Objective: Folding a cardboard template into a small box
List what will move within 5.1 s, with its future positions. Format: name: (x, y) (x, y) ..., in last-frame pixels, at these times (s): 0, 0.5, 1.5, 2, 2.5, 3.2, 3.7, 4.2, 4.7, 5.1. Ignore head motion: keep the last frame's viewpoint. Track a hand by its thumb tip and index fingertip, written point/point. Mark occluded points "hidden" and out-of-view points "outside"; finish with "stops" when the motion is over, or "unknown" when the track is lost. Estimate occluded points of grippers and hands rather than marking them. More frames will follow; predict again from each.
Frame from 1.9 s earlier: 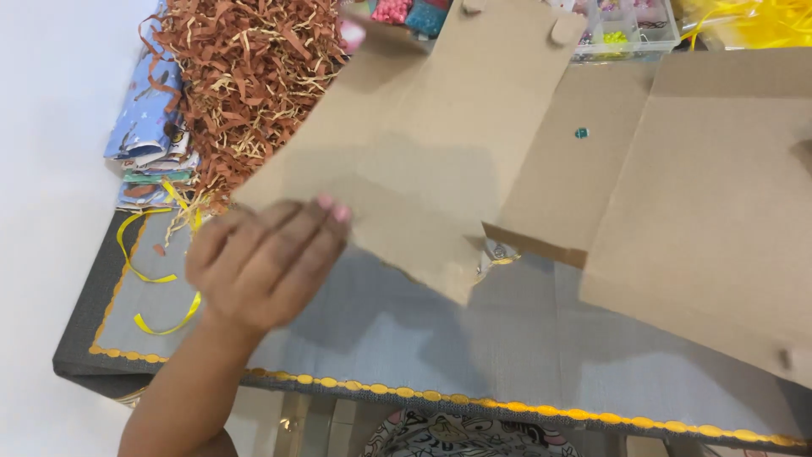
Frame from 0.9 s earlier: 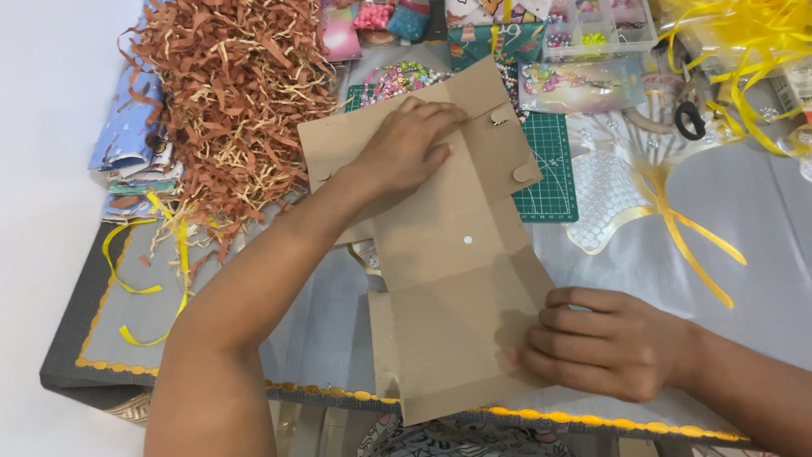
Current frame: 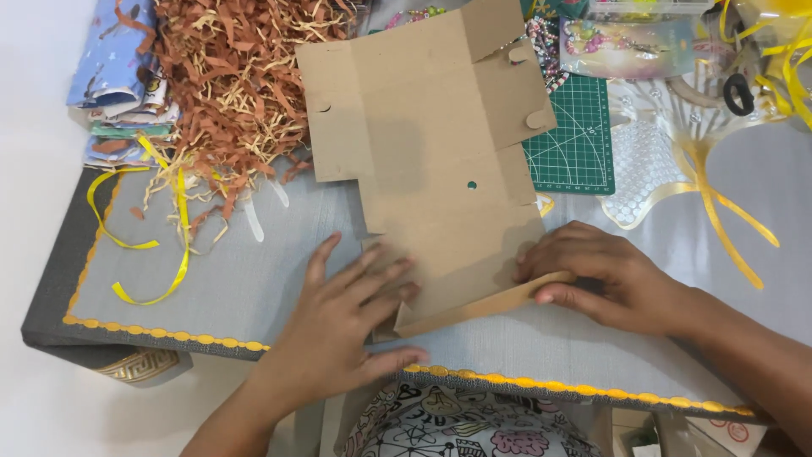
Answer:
brown cardboard box template: (439, 188) (441, 181) (430, 181) (428, 182) (424, 181) (422, 183) (426, 183) (429, 184) (434, 185) (435, 189)
left hand: (426, 363)/(417, 292) (409, 328)/(398, 313) (405, 315)/(379, 308) (393, 344)/(371, 291) (383, 328)/(373, 293) (367, 336)/(375, 303) (353, 321)/(377, 272) (374, 315)/(379, 305) (461, 392)/(447, 323) (479, 401)/(448, 323)
right hand: (539, 300)/(523, 283) (529, 308)/(530, 299) (520, 303)/(509, 286) (524, 312)/(497, 307) (521, 310)/(492, 305) (521, 309)/(491, 305) (504, 327)/(474, 283) (501, 327)/(481, 297) (499, 329)/(475, 301) (521, 351)/(483, 320)

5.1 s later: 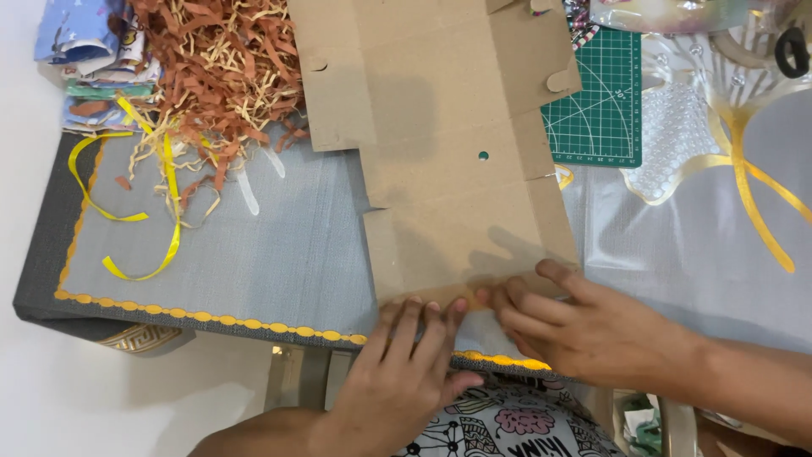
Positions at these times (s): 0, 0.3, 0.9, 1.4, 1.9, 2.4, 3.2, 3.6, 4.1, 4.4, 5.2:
brown cardboard box template: (447, 157) (450, 155) (444, 160) (442, 156) (456, 145) (534, 151) (544, 136) (543, 137) (549, 143) (549, 138) (557, 135)
strip of brown shredded paper: hidden hidden hidden hidden hidden (341, 147) (347, 101) hidden hidden hidden hidden
left hand: (489, 382)/(458, 302) (457, 364)/(442, 313) (399, 350)/(402, 319) (344, 212)/(326, 214) (326, 106)/(334, 113) (423, 277)/(441, 276) (297, 92)/(296, 75) (162, 78)/outside (275, 116)/(272, 43) (291, 120)/(288, 59) (384, 195)/(392, 166)
right hand: (534, 330)/(494, 298) (573, 304)/(566, 285) (583, 305)/(562, 295) (558, 191)/(578, 182) (544, 107)/(550, 100) (612, 53)/(579, 55) (452, 242)/(443, 195) (457, 241)/(447, 204) (454, 303)/(451, 230) (455, 272)/(444, 215) (500, 216)/(519, 191)

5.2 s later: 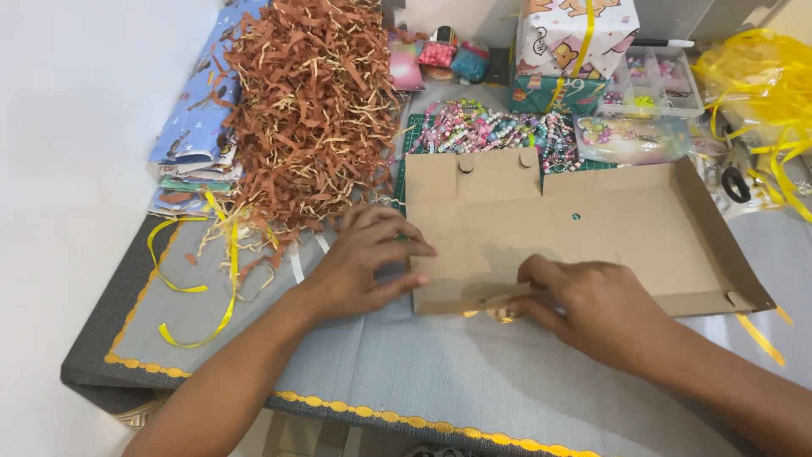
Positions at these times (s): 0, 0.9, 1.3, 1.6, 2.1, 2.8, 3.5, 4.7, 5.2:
brown cardboard box template: (565, 239) (566, 234) (566, 231) (564, 234) (564, 234) (566, 235) (540, 226) (532, 218) (531, 219)
left hand: (424, 280)/(431, 258) (457, 360)/(467, 300) (450, 361)/(474, 296) (476, 360)/(458, 306) (530, 301)/(500, 297) (548, 301)/(563, 297) (550, 290)/(536, 282) (574, 318)/(586, 277) (567, 313)/(580, 279)
right hand: (519, 304)/(535, 283) (525, 325)/(498, 290) (521, 327)/(495, 289) (570, 313)/(539, 299) (606, 340)/(553, 281) (606, 302)/(607, 308) (674, 343)/(644, 279) (601, 274)/(610, 269) (596, 278)/(616, 271)

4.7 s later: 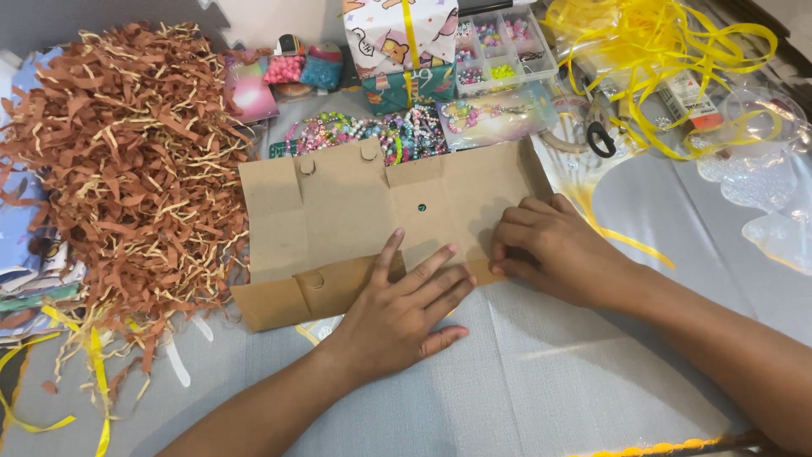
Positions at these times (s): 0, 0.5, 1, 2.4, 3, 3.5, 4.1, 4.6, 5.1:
brown cardboard box template: (412, 231) (413, 230) (406, 233) (418, 254) (423, 258) (412, 272) (398, 238) (368, 248) (355, 241)
left hand: (471, 329)/(474, 281) (463, 326)/(470, 285) (459, 335)/(463, 289) (433, 330)/(462, 304) (299, 290)/(315, 285) (273, 278)/(280, 265) (317, 328)/(336, 300) (342, 302)/(323, 247) (326, 320)/(322, 295)
right hand: (497, 266)/(503, 260) (496, 270)/(511, 258) (547, 277)/(560, 262) (542, 211)/(535, 185) (567, 225)/(558, 216) (528, 278)/(580, 273) (497, 243)/(495, 221) (514, 348)/(471, 298) (473, 327)/(462, 314)

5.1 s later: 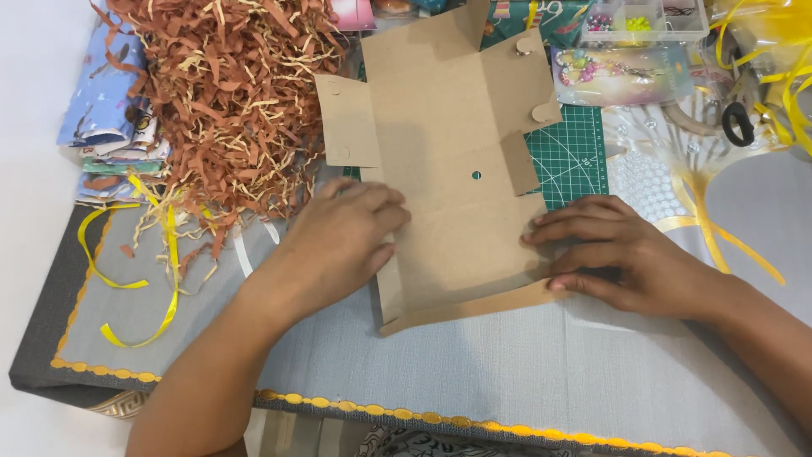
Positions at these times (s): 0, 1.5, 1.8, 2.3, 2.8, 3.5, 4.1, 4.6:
brown cardboard box template: (445, 178) (445, 182) (445, 181) (467, 208) (502, 213) (505, 220) (525, 221) (489, 232)
left hand: (394, 252)/(397, 226) (390, 339)/(394, 269) (379, 342)/(410, 247) (311, 195)/(354, 162) (411, 280)/(407, 252) (374, 226)/(354, 236) (370, 170)/(333, 104) (316, 227)/(338, 220)
right hand: (554, 292)/(543, 276) (585, 283)/(537, 300) (558, 288)/(532, 272) (591, 327)/(621, 334) (716, 158)/(697, 168) (546, 334)/(524, 261) (618, 271)/(579, 280) (603, 246)/(562, 242)

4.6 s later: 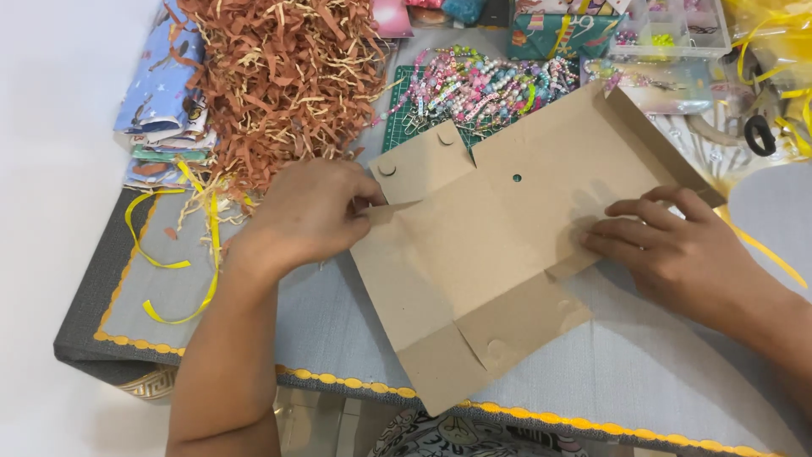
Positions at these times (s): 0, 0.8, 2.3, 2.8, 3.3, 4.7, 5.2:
brown cardboard box template: (520, 226) (525, 256) (481, 191) (479, 188) (482, 192) (481, 176) (480, 177)
left hand: (356, 214)/(375, 210) (419, 220)/(426, 185) (417, 201)/(417, 190) (407, 220)/(418, 195) (438, 361)/(448, 302) (455, 279)/(448, 261) (467, 286)/(448, 264)
right hand: (629, 244)/(588, 239) (660, 182)/(695, 132) (557, 217)/(551, 192) (555, 210)/(554, 186) (557, 210)/(540, 186) (559, 263)/(505, 251) (544, 306)/(511, 284)

